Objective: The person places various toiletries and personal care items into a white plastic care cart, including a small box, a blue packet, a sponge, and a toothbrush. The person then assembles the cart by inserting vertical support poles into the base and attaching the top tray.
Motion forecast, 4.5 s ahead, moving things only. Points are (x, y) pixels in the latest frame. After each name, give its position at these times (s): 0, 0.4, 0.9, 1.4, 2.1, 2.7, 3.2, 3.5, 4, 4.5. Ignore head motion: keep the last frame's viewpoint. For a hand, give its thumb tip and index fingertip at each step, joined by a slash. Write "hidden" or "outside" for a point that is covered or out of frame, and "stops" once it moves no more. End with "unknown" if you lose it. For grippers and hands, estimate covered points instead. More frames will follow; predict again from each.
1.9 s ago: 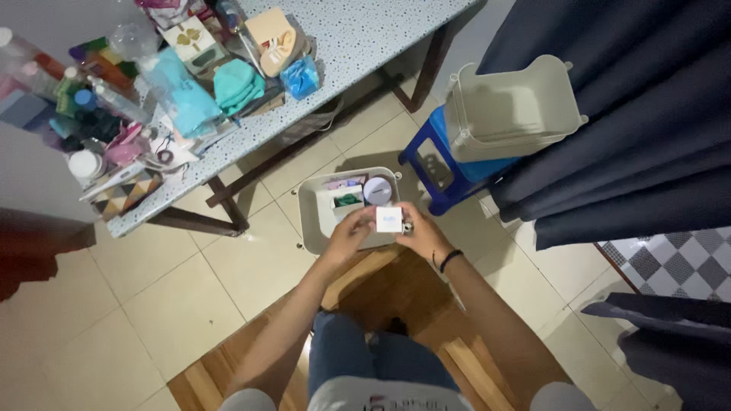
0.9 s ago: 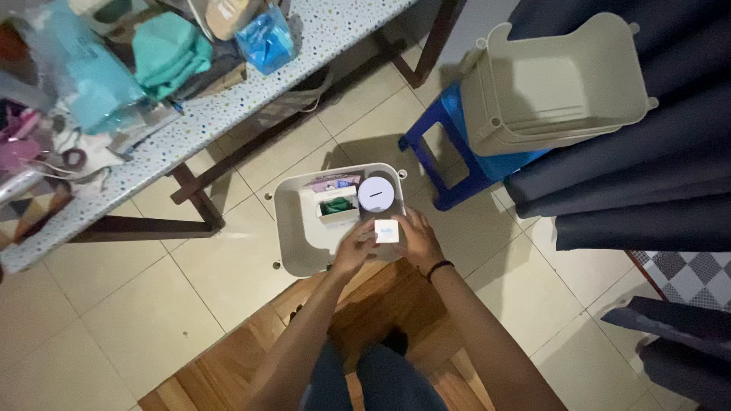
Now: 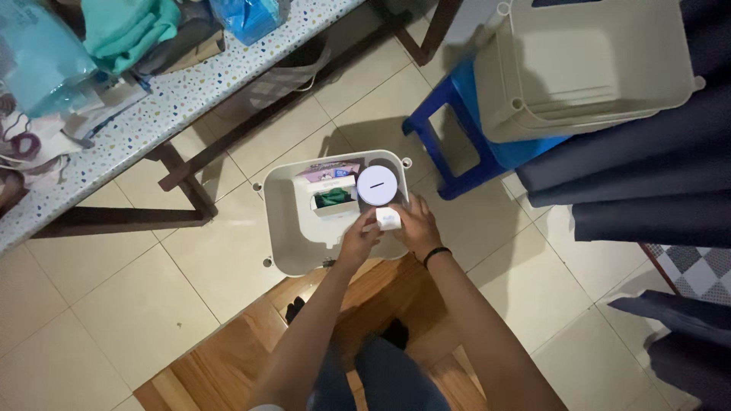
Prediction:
left hand: (378, 227)/(375, 208) (377, 228)/(372, 209) (370, 228)/(365, 214) (348, 214)/(345, 202) (259, 199)/(257, 184) (133, 224)/(137, 200) (110, 169)/(109, 140) (126, 105)/(125, 78) (145, 40)/(139, 17) outside
right hand: (396, 231)/(391, 207) (394, 231)/(394, 201) (396, 230)/(404, 194) (389, 221)/(401, 180) (313, 228)/(327, 169) (252, 233)/(265, 169) (207, 178)/(222, 113) (189, 111)/(189, 39) (221, 54)/outside (211, 7)/outside

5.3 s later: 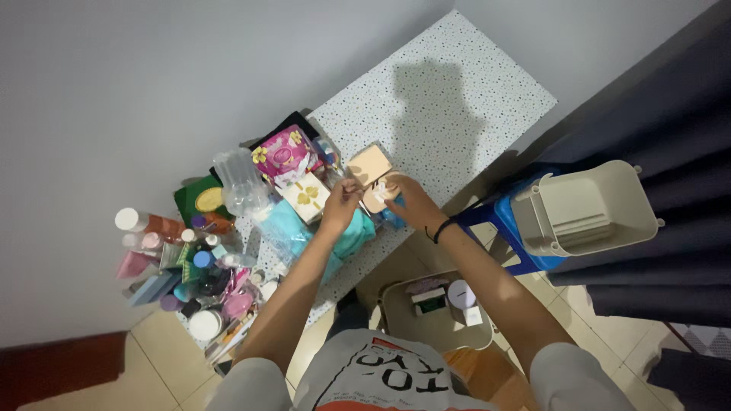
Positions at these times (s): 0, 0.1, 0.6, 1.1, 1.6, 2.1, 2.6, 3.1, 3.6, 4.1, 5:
peach-colored box: (369, 164) (369, 164) (369, 164) (373, 166) (369, 161) (365, 146) (381, 145) (416, 170) (451, 222) (461, 272) (449, 354)
left hand: (360, 192)/(356, 184) (358, 189)/(357, 182) (360, 178)/(356, 175) (363, 171)/(364, 169) (363, 165)/(361, 162) (351, 154)/(353, 154) (352, 157)/(352, 149) (377, 179)/(379, 173) (421, 240)/(419, 231) (440, 295)/(432, 281) (427, 387)/(419, 363)
right hand: (386, 203)/(390, 179) (387, 194)/(390, 170) (390, 171)/(397, 157) (391, 166)/(392, 166) (386, 160)/(387, 160) (381, 147)/(386, 135) (404, 150)/(409, 143) (447, 175)/(447, 169) (488, 231)/(484, 224) (501, 285)/(488, 272) (484, 386)/(480, 374)

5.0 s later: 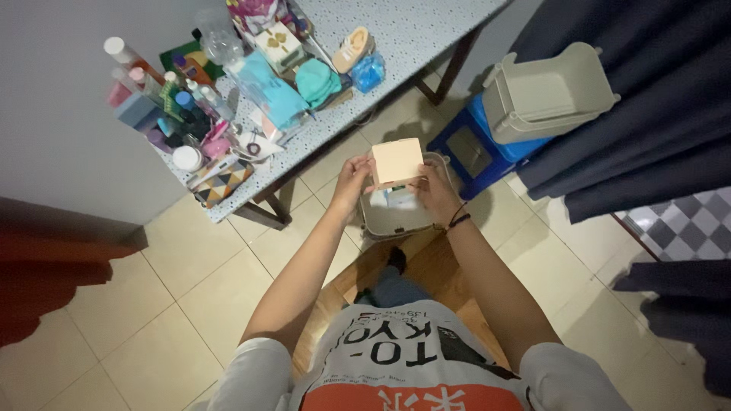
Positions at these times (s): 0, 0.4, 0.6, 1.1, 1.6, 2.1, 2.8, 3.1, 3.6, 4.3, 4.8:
peach-colored box: (397, 161) (404, 178) (407, 180) (441, 194) (439, 211) (427, 211) stops
left hand: (369, 163)/(367, 158) (391, 187)/(381, 178) (401, 191)/(389, 182) (447, 204)/(427, 195) (444, 219)/(424, 215) (431, 212)/(414, 209) (430, 207)/(413, 207) (433, 207)/(416, 208) (431, 208)/(417, 209) (429, 210)/(420, 203) (423, 214)/(419, 207)
right hand: (420, 166)/(420, 165) (431, 186)/(431, 180) (439, 190)/(438, 182) (488, 194)/(479, 190) (485, 205)/(478, 203) (485, 205)/(481, 198) (469, 202)/(467, 194) stops

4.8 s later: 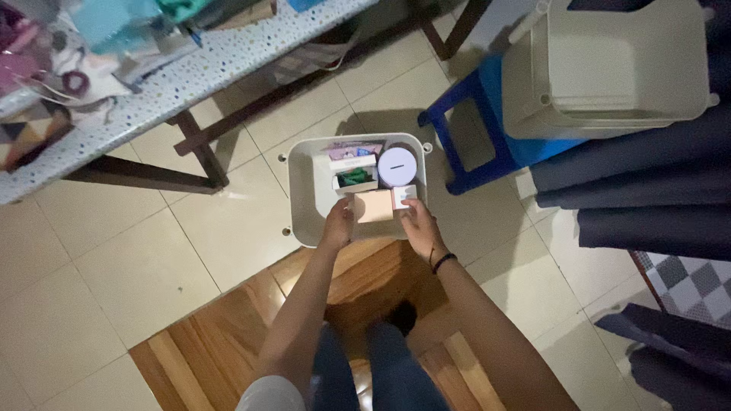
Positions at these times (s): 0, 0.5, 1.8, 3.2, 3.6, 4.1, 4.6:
left hand: (349, 211)/(348, 201) (350, 207)/(347, 196) (220, 230)/(229, 214) (222, 29)/(225, 18) (206, 3)/outside outside outside
right hand: (403, 215)/(403, 203) (397, 222)/(402, 206) (356, 222)/(362, 200) (337, 57)/(340, 40) (325, 16)/outside outside outside

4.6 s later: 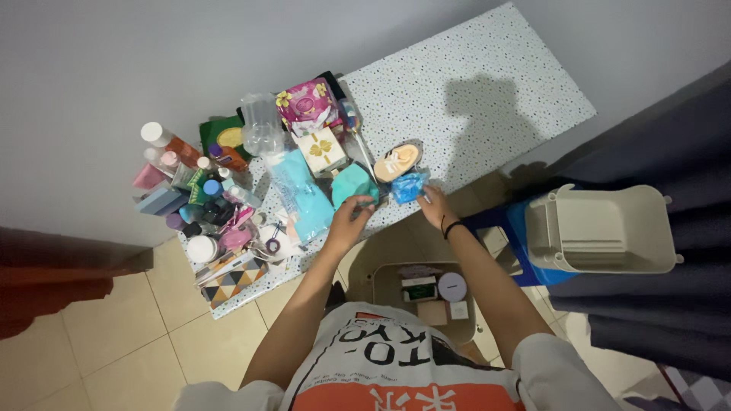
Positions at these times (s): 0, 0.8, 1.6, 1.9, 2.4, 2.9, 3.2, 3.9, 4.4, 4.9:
blue plastic packet: (408, 187) (415, 202) (445, 261) (447, 278) (434, 303) (439, 343) (458, 355) (482, 384) (494, 384) (488, 365)
left hand: (371, 209)/(371, 201) (389, 222)/(388, 214) (435, 267)/(420, 242) (437, 283)/(425, 260) (418, 302)/(412, 284) (419, 337)/(421, 323) (438, 350)/(438, 334) (467, 367)/(454, 354) (482, 374)/(467, 346) (471, 352)/(466, 338)
right hand: (416, 194)/(422, 183) (432, 219)/(431, 208) (479, 282)/(465, 266) (484, 288)/(470, 290) (453, 302)/(451, 300) (451, 336)/(456, 325) (467, 347)/(473, 337) (484, 374)/(486, 360) (499, 369)/(492, 353) (496, 349)/(489, 344)

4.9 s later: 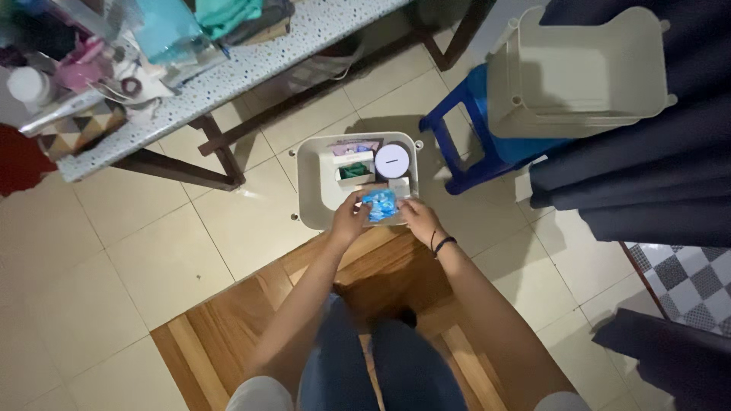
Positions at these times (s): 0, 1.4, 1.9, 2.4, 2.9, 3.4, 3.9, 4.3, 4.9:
blue plastic packet: (379, 205) (403, 208) (402, 203) (395, 201) stops
left hand: (371, 204)/(368, 192) (393, 217)/(392, 210) (403, 217)/(399, 213) (387, 211)/(388, 213) (361, 204)/(350, 186) (355, 194)/(343, 183) (345, 173)/(338, 166) (346, 174)/(341, 177) (346, 176)/(339, 178)
right hand: (403, 206)/(400, 206) (419, 208)/(417, 202) (421, 208)/(417, 201) (416, 208)/(415, 200) (414, 206)/(412, 195) (408, 201)/(406, 191) (379, 206)/(379, 194) (377, 209)/(381, 203) (385, 211)/(389, 200)

